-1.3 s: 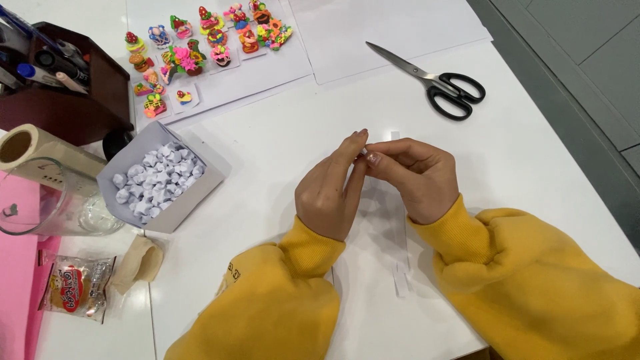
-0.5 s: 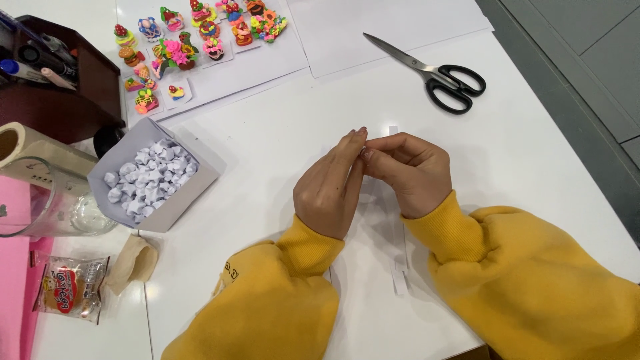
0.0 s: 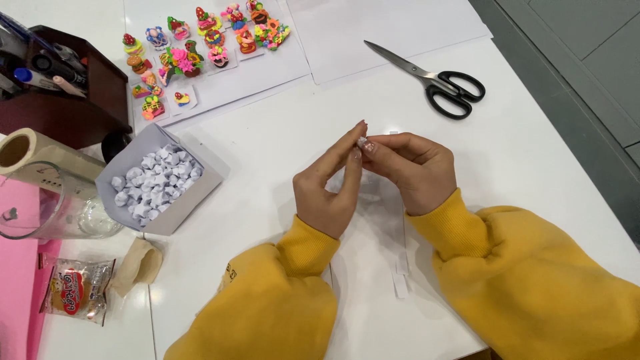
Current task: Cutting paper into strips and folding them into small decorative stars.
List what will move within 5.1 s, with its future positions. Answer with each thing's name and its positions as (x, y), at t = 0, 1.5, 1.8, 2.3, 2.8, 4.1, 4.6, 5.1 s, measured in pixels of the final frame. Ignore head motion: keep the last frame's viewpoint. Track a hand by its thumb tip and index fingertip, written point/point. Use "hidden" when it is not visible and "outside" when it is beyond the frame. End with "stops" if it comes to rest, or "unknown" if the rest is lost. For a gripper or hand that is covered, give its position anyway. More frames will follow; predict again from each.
small white paper star: (361, 143) (357, 147) (348, 136) (358, 143) (358, 144) (358, 139) (363, 144) (365, 142)
left hand: (355, 154)/(360, 127) (356, 145)/(364, 131) (346, 135)/(356, 119) (348, 141)/(354, 130) (352, 142)/(357, 133) (348, 138)/(352, 126) (353, 144)/(358, 134) (364, 148)/(363, 131)

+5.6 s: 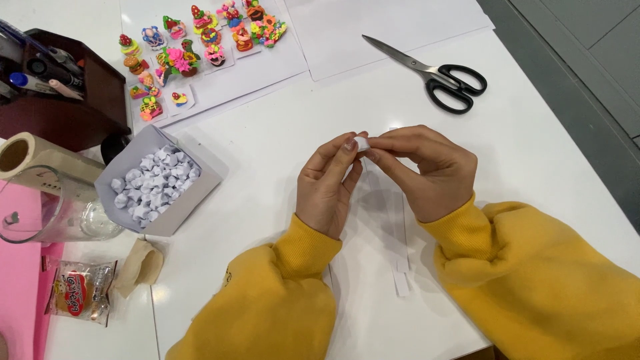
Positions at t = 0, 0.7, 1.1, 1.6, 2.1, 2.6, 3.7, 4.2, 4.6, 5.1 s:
small white paper star: (361, 144) (364, 145) (360, 147) (366, 152) (341, 129) hidden hidden hidden hidden hidden
white paper strip: (399, 211) (399, 211) (399, 211) (399, 211) (399, 211) (399, 211) (399, 211) (371, 243) (305, 254) (304, 249)
left hand: (352, 144)/(354, 134) (358, 147)/(360, 139) (351, 147)/(352, 126) (353, 150)/(356, 125) (345, 121)/(374, 129) (366, 125)/(407, 135) (255, 130)/(306, 123) (301, 129)/(319, 126) (363, 166)/(360, 152) (352, 154)/(357, 143)
right hand: (368, 155)/(371, 140) (367, 157)/(374, 148) (365, 165)/(369, 137) (369, 166)/(371, 140) (338, 146)/(338, 121) (254, 104)/(253, 93) (400, 156)/(400, 128) (393, 162)/(392, 147) (358, 150)/(352, 134) (362, 144)/(357, 149)

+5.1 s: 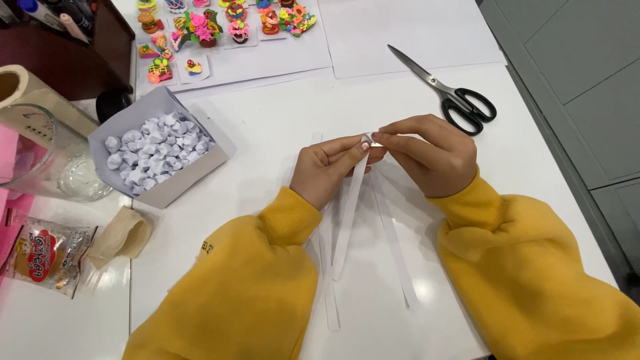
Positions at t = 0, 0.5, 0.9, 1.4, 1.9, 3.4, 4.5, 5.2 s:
white paper strip: (349, 208) (369, 202) (362, 200) (432, 178) (459, 112) (453, 137) (425, 131) (435, 122)
left hand: (371, 145)/(375, 136) (371, 141)/(373, 139) (365, 136)/(365, 136) (365, 132)/(365, 132) (360, 131)/(366, 136) (365, 138)/(358, 120) (358, 144)/(359, 118) (365, 143)/(363, 127)
right hand: (383, 136)/(378, 140) (377, 147)/(376, 149) (359, 160)/(357, 157) (370, 144)/(374, 137) (371, 140)/(379, 135) (370, 142)/(376, 130) (369, 145)/(373, 126) (373, 142)/(375, 131)

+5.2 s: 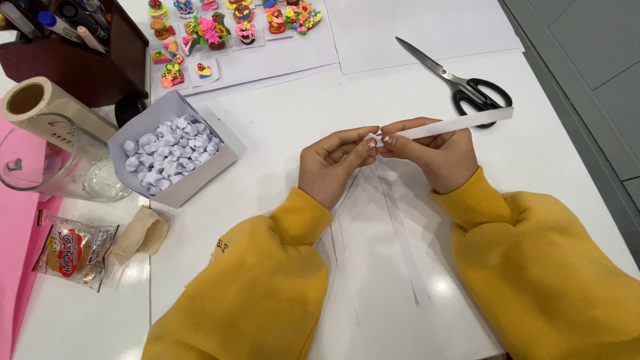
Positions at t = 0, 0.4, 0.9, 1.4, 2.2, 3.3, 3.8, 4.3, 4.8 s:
white paper strip: (440, 126) (433, 131) (432, 135) (425, 129) (421, 133) (411, 135) (402, 137) stops

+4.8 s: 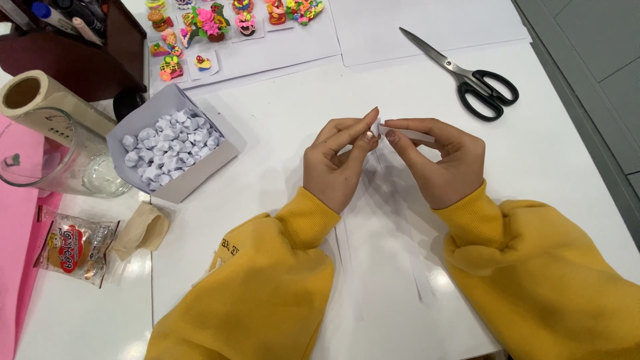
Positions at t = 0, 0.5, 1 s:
white paper strip: (402, 132) (388, 132) (383, 132)

